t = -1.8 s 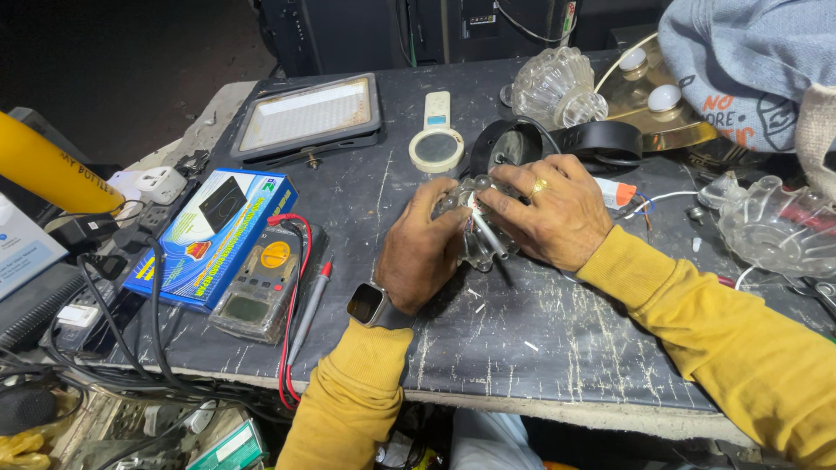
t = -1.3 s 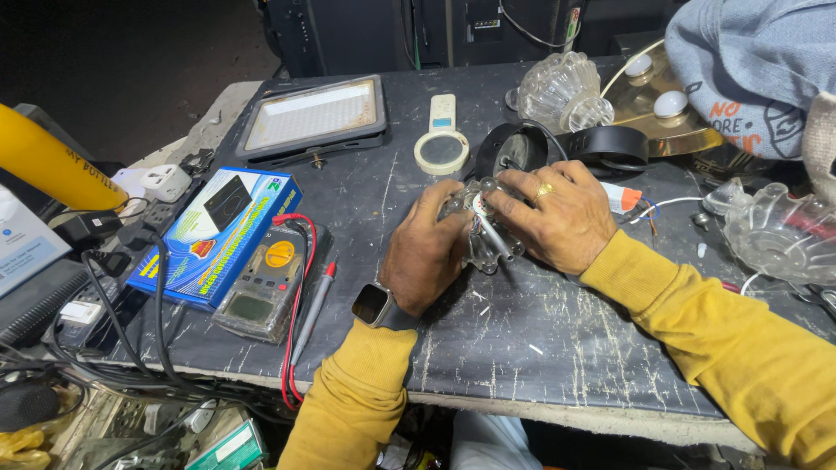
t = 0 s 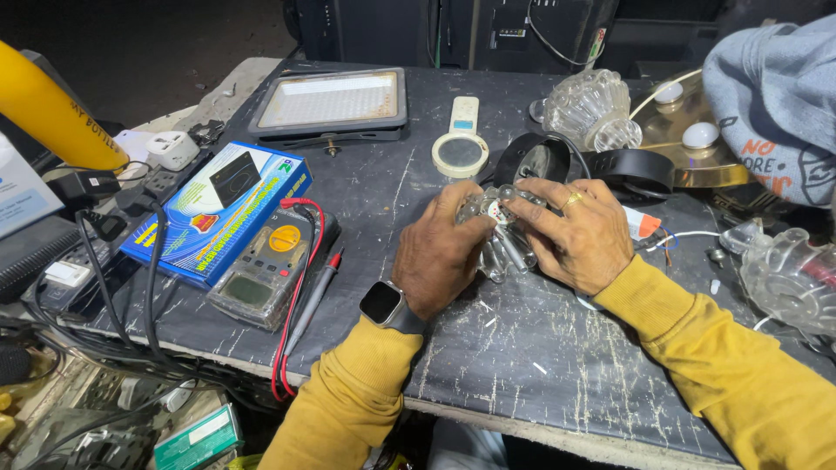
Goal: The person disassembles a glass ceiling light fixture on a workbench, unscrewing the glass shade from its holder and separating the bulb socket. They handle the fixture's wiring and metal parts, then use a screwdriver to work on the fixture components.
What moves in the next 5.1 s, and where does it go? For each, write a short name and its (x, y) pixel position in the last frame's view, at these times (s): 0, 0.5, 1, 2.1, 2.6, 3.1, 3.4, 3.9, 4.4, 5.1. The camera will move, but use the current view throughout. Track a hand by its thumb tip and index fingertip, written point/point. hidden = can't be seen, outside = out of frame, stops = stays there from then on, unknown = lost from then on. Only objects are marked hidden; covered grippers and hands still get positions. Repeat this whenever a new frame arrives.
left hand: (486, 238)/(490, 223) (486, 238)/(486, 219) (487, 231)/(481, 223) (475, 232)/(480, 216) (464, 240)/(485, 201) (484, 236)/(492, 196) (494, 234)/(493, 210) (480, 234)/(483, 203) (493, 213)/(483, 200) (483, 210)/(470, 199)
right hand: (524, 232)/(510, 203) (517, 217)/(550, 188) (514, 222)/(547, 186) (513, 221)/(543, 206) (515, 222)/(546, 207) (518, 217)/(552, 200) (523, 216)/(549, 192) (519, 216)/(551, 185) (517, 217)/(550, 183) (510, 224)/(497, 194)

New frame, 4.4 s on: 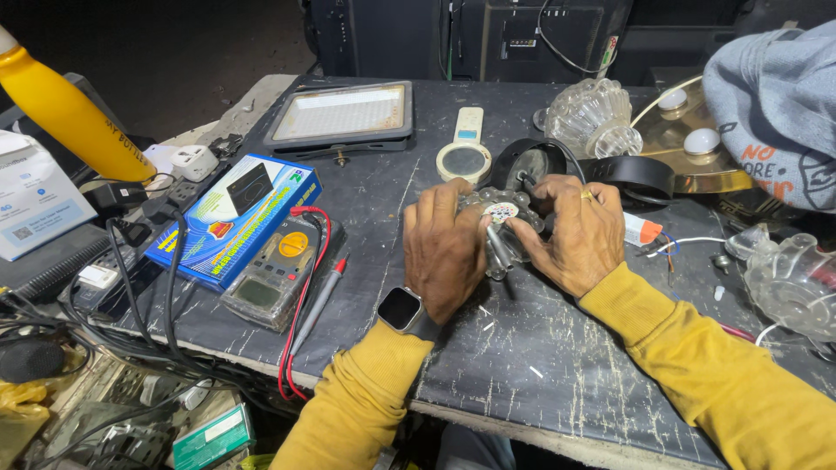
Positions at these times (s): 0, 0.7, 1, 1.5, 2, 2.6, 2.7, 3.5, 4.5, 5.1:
fluted glass shade with metal stem: (500, 235) (491, 237) (491, 236) (484, 236) (485, 229) (484, 229) (484, 228) (489, 227) stops
round white LED circuit board: (500, 213) (484, 208) (485, 209) (477, 212) (485, 227) (480, 226) (480, 225) (490, 224) (498, 224) (497, 224)
left hand: (487, 221)/(479, 208) (479, 218)/(467, 207) (479, 223)/(477, 204) (473, 225)/(473, 205) (465, 238)/(474, 204) (464, 240)/(478, 203) (465, 239)/(479, 200) (464, 244)/(476, 226) (477, 242)/(482, 230) (478, 243)/(483, 230)
right hand: (513, 224)/(544, 192) (506, 231)/(492, 203) (512, 221)/(494, 201) (514, 230)/(488, 200) (522, 260)/(490, 227) (530, 251)/(490, 224) (530, 250)/(489, 224) (533, 237)/(489, 224) (521, 237)/(508, 218) (518, 237)/(508, 222)

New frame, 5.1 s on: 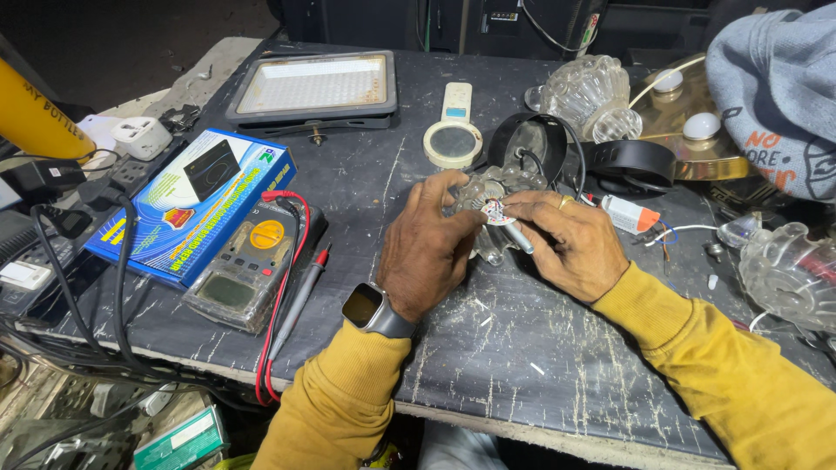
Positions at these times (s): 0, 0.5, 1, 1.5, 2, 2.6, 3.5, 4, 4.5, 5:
round white LED circuit board: (498, 211) (498, 211) (495, 212) (494, 212) (506, 209) (510, 195) (494, 195) (486, 244) (480, 243) (485, 253)
left hand: (477, 233)/(483, 218) (478, 233)/(484, 219) (478, 235)/(484, 219) (479, 234)/(478, 210) (480, 236)/(478, 208) (470, 231)/(487, 192) (474, 223)/(499, 201) (473, 223)/(497, 203) (470, 228)/(494, 201) (459, 222)/(483, 202)
right hand: (520, 227)/(510, 210) (527, 225)/(508, 209) (515, 216)/(511, 209) (513, 217)/(510, 202) (526, 217)/(527, 193) (536, 203)/(536, 186) (516, 199)/(515, 185) (511, 187)/(539, 171) (492, 243)/(502, 230) (473, 244)/(496, 236)

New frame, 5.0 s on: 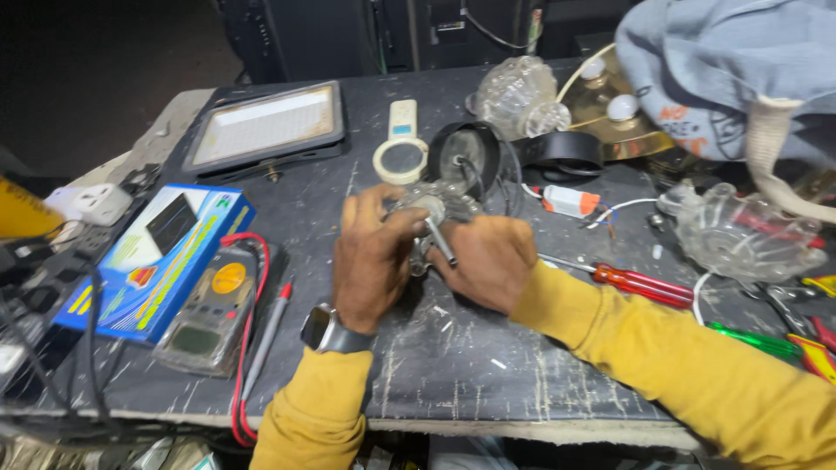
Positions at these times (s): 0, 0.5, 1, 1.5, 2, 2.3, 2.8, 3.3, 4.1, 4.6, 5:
fluted glass shade with metal stem: (435, 215) (428, 234) (429, 234) (414, 239) (430, 238) (426, 233) (428, 232) (435, 235) stops
round white LED circuit board: (438, 260) (445, 268) (443, 271) (488, 354) (505, 281) (468, 232) (430, 217) (437, 217) (457, 220) (440, 221) (436, 221)
left hand: (408, 234)/(425, 212) (397, 244)/(407, 224) (406, 246)/(410, 225) (384, 233)/(382, 220) (415, 239)/(412, 223) (410, 244)/(407, 235) (418, 244)/(406, 236) (430, 236)/(425, 224) (430, 231)/(432, 212) (431, 228)/(437, 208) (421, 231)/(435, 208)
right hand: (428, 252)/(450, 241) (439, 279)/(447, 253) (439, 284)/(448, 251) (489, 376)/(470, 344) (503, 296)/(498, 262) (488, 239)/(485, 209) (451, 219)/(449, 205) (462, 216)/(464, 203) (478, 208)/(467, 199) (460, 206)/(463, 200) (453, 204)/(463, 200)

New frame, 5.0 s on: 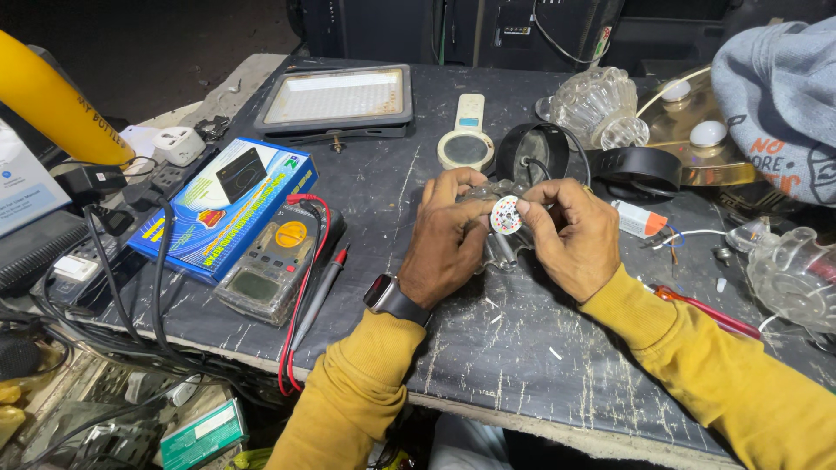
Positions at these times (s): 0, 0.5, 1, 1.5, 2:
left hand: (487, 222)/(507, 202) (494, 213)/(495, 203) (494, 212)/(491, 205) (491, 207)/(481, 201) (495, 216)/(497, 193)
right hand: (524, 202)/(533, 199) (517, 219)/(522, 206) (512, 228)/(506, 210) (508, 218)/(512, 207) (510, 213)/(518, 205)

